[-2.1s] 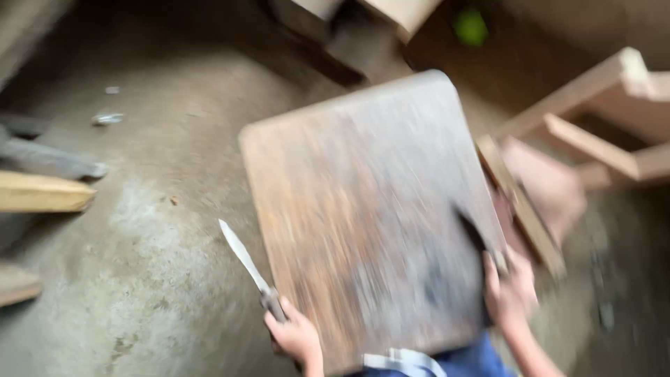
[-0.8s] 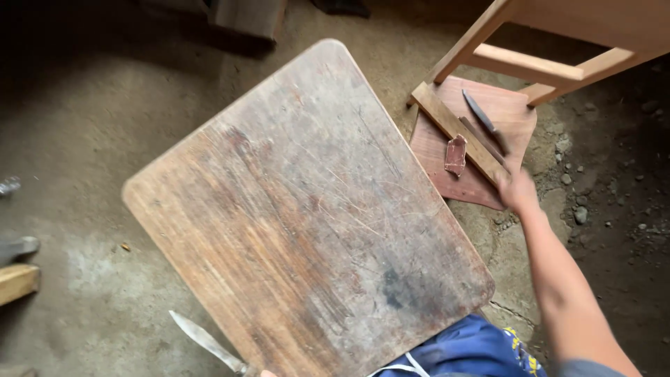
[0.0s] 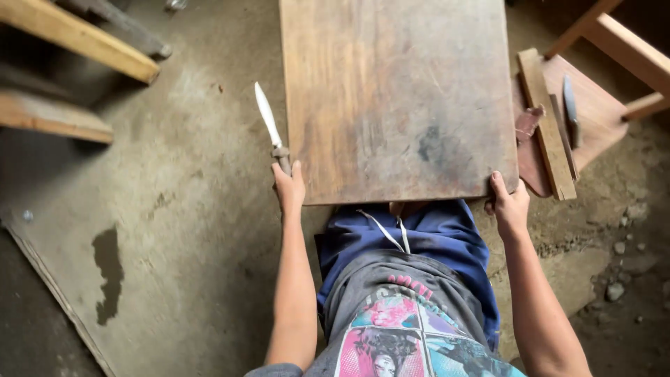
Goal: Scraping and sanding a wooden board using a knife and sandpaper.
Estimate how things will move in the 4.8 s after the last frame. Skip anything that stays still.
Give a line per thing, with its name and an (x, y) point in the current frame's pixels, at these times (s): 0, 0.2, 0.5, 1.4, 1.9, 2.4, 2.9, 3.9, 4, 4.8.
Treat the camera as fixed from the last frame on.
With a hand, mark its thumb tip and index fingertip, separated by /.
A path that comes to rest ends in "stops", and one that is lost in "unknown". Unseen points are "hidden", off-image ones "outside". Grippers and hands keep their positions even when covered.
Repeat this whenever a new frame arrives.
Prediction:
wooden-handled knife with pointed silver blade: (274, 136) (269, 150) (349, 153) (404, 159) (362, 154) (296, 156) (308, 176) (265, 172) (265, 174) (307, 169)
reddish piece of sandpaper: (528, 124) (528, 124) hidden hidden hidden hidden hidden (528, 123) (526, 124) (566, 83)
worn wooden tabletop board: (398, 89) (396, 91) (389, 114) stops
left hand: (293, 164)/(285, 167) (284, 179)/(277, 186) (326, 182)/(314, 173) (361, 147)/(358, 142) (367, 186)/(362, 187) (290, 180)/(278, 168) (298, 192)/(281, 184) (266, 194)/(268, 209) (267, 198)/(270, 214) (307, 188)/(294, 185)
right hand: (494, 174)/(501, 180) (489, 171)/(515, 161) (429, 135)/(437, 121) (424, 174)/(430, 156) (366, 196)/(373, 167) (348, 155)/(337, 125) (350, 163)/(346, 157) (528, 130)/(539, 131) (524, 131)/(533, 132) (569, 96)/(579, 88)

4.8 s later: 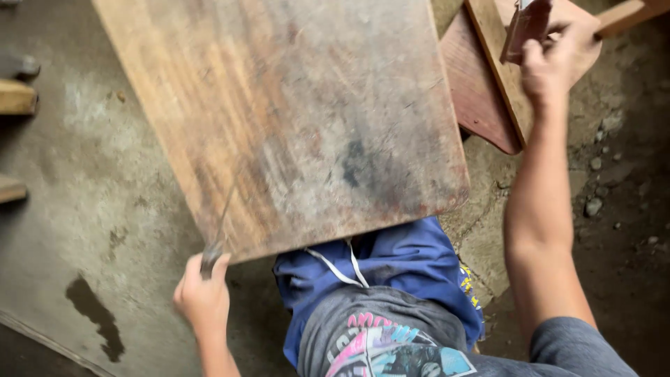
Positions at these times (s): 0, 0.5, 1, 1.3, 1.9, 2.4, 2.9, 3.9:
wooden-handled knife with pointed silver blade: (220, 230) (271, 286) (239, 345) (242, 326) (281, 282) (309, 239) (293, 238) (292, 228)
reddish piece of sandpaper: (527, 29) (339, 285) (302, 312) (306, 292) (335, 246) (368, 203) (359, 227) (347, 226)
left hand: (225, 256)/(209, 257) (267, 312)/(242, 298) (232, 371)/(217, 350) (233, 352)/(222, 328) (260, 317)/(269, 301) (304, 257)/(283, 242) (340, 234)/(342, 232) (332, 235)/(335, 238)
right hand: (532, 44)/(544, 31) (345, 282)/(336, 266) (304, 311)/(297, 300) (313, 292)/(313, 289) (352, 258)/(340, 220) (380, 204)/(383, 189) (371, 228)/(374, 216) (355, 218)/(355, 214)

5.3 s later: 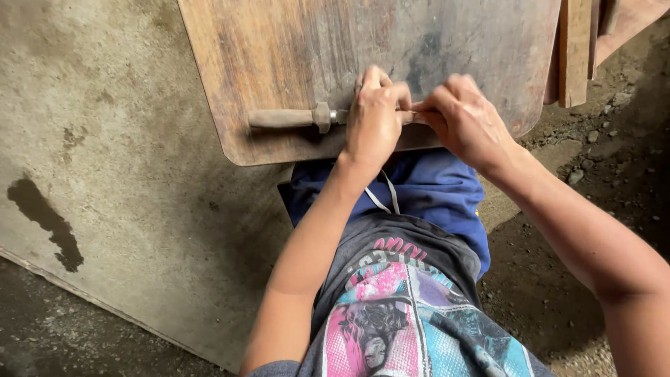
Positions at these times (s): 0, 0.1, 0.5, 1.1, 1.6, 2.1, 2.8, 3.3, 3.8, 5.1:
wooden-handled knife with pointed silver blade: (340, 116) (338, 119) (338, 133) (332, 164) (315, 180) (299, 175) (246, 110) (237, 106) (235, 133) (251, 158)
reddish piece of sandpaper: (412, 112) (415, 114) (415, 140) (399, 160) (419, 180) (391, 164) (324, 96) (335, 92) (318, 65) (338, 111)
left hand: (402, 114)/(400, 105) (396, 112)/(394, 89) (402, 120)/(400, 131) (324, 189)/(293, 142) (308, 206)/(266, 183) (287, 204)/(247, 180) (229, 125)/(200, 112) (213, 121)/(188, 118) (227, 161)/(201, 162) (239, 191)/(211, 183)
right hand: (421, 112)/(427, 106) (417, 114)/(426, 88) (409, 146)/(413, 123) (403, 174)/(404, 158) (427, 194)/(421, 175) (392, 176)/(396, 159) (317, 87)/(319, 84) (334, 90)/(335, 81) (306, 70)/(326, 62) (332, 112)/(334, 102)

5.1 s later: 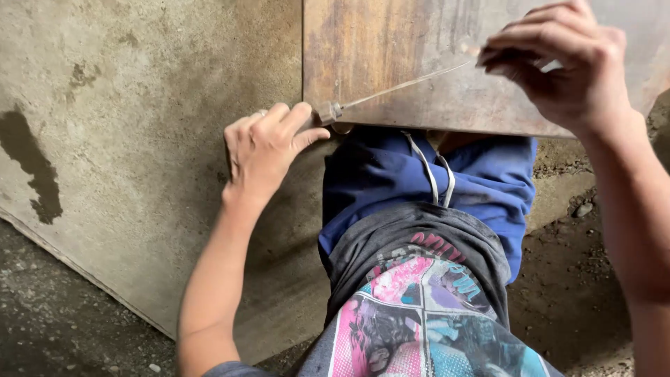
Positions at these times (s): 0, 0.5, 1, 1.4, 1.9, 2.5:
wooden-handled knife with pointed silver blade: (356, 102) (347, 74) (340, 26) (315, 37) (317, 16) outside
reddish piece of sandpaper: (492, 57) (441, 55) (433, 26) (414, 27) (421, 10) outside
left hand: (333, 137)/(300, 124) (325, 94)/(290, 85) (322, 50)/(285, 21) (298, 59)/(261, 45) (299, 34)/(269, 21) (300, 1)/outside
right hand: (482, 57)/(491, 45) (444, 58)/(441, 45) (435, 26)/(438, 21) (415, 29)/(414, 30) (423, 9)/(423, 20) outside

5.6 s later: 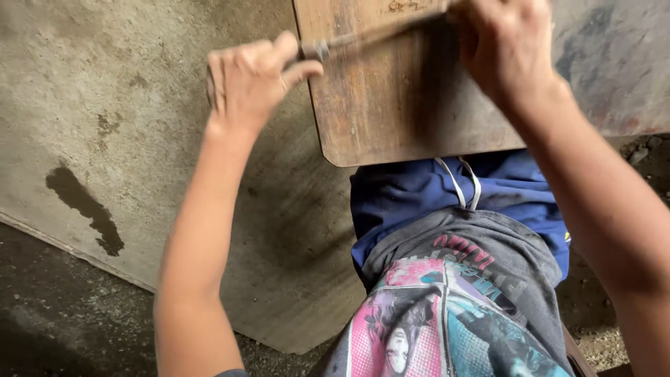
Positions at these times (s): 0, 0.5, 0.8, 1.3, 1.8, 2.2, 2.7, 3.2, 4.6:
wooden-handled knife with pointed silver blade: (340, 44) (333, 53) (340, 116) (334, 149) (322, 128) (320, 130) (490, 158) (525, 161) (475, 88)
reddish piece of sandpaper: (450, 13) (441, 18) (443, 94) (424, 130) (424, 105) outside (609, 28) stops
left hand: (319, 71)/(280, 69) (312, 84)/(273, 85) (317, 134)/(287, 134) (314, 167)/(280, 159) (299, 145)/(274, 141) (316, 180)/(317, 188) (496, 195)/(495, 189) (443, 169)/(454, 163) (403, 78)/(396, 93)
right hand: (466, 9)/(454, 17) (454, 25)/(455, 37) (451, 94)/(446, 91) (428, 130)/(424, 120) (422, 99)/(420, 100) (607, 5)/(607, 3) (514, 211)/(485, 199) (546, 185)/(541, 140) (509, 113)/(490, 90)

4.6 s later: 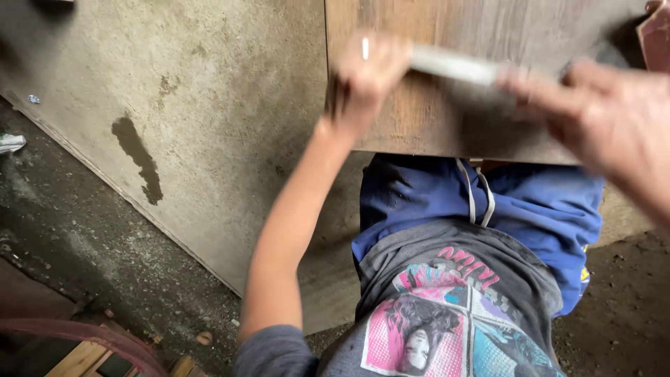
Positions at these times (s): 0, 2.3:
left hand: (406, 47)/(399, 63) outside

